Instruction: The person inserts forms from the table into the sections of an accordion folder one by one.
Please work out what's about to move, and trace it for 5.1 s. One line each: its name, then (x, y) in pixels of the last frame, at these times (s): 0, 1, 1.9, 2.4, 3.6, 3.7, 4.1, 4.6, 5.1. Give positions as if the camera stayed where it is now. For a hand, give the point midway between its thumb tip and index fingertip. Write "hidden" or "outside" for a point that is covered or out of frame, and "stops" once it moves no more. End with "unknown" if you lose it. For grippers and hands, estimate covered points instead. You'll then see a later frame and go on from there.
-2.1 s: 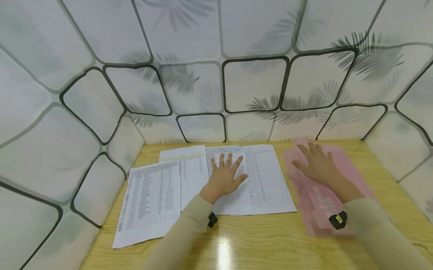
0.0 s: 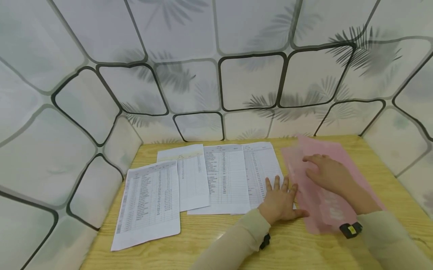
right hand: (304, 164) (337, 147) (335, 153) stops

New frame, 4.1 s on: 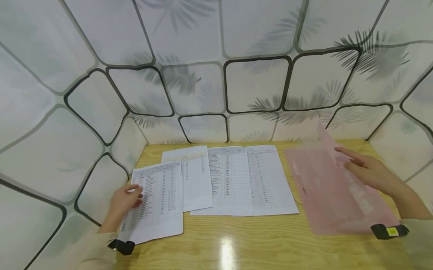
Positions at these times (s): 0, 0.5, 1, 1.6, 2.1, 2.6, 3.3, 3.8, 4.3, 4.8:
white printed form with gray margin: (154, 202) (153, 202) (159, 202) (166, 200) (180, 192) (194, 191) (225, 179) (249, 174) (272, 169) (288, 170)
left hand: (140, 187) (127, 194) (131, 197) (141, 194) (156, 187) (170, 183) (199, 173) (222, 166) (240, 161) (256, 160)

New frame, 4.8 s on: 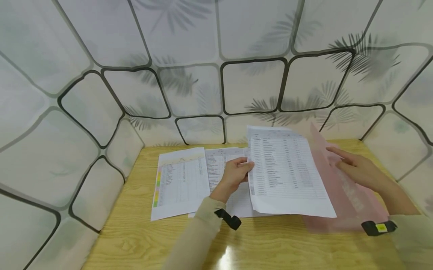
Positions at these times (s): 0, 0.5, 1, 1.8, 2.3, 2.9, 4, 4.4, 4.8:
pink translucent accordion folder: (334, 186) (341, 186) (343, 186) (346, 187) (344, 187) stops
white printed form with gray margin: (286, 170) (296, 175) (301, 173) (309, 172) (313, 173) (318, 175) (322, 175) stops
left hand: (253, 161) (263, 162) (269, 159) (281, 162) (288, 162) (298, 163) (308, 166) (310, 167) (307, 169)

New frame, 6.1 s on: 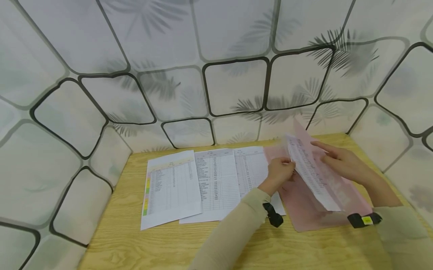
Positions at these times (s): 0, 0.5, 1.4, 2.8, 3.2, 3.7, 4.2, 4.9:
left hand: (295, 163) (276, 160) (226, 161) (154, 173) (146, 180) (148, 184) (150, 189) (152, 185)

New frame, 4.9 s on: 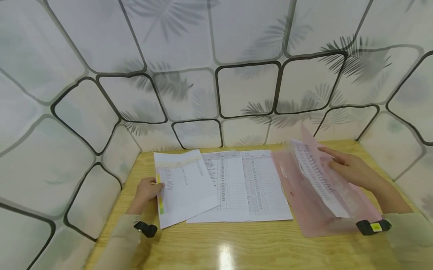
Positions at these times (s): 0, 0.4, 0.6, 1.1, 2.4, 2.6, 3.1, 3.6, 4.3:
white form with yellow and green stripe: (185, 186) (186, 178) (189, 177) (202, 175) (248, 179) (253, 179) (263, 182) (270, 177) (281, 178)
left hand: (161, 183) (163, 177) (166, 175) (181, 173) (223, 174) (228, 174) (236, 174) (243, 170) (254, 171)

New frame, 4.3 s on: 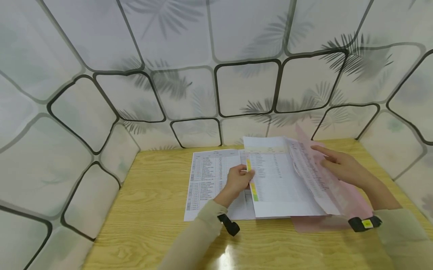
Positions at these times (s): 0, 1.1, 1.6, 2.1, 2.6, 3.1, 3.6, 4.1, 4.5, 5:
white form with yellow and green stripe: (280, 177) (288, 178) (291, 178) (294, 178) (296, 179) (297, 180) stops
left hand: (254, 171) (264, 168) (270, 167) (276, 168) (280, 169) (283, 171) (285, 171) (287, 171) (286, 172) (281, 169)

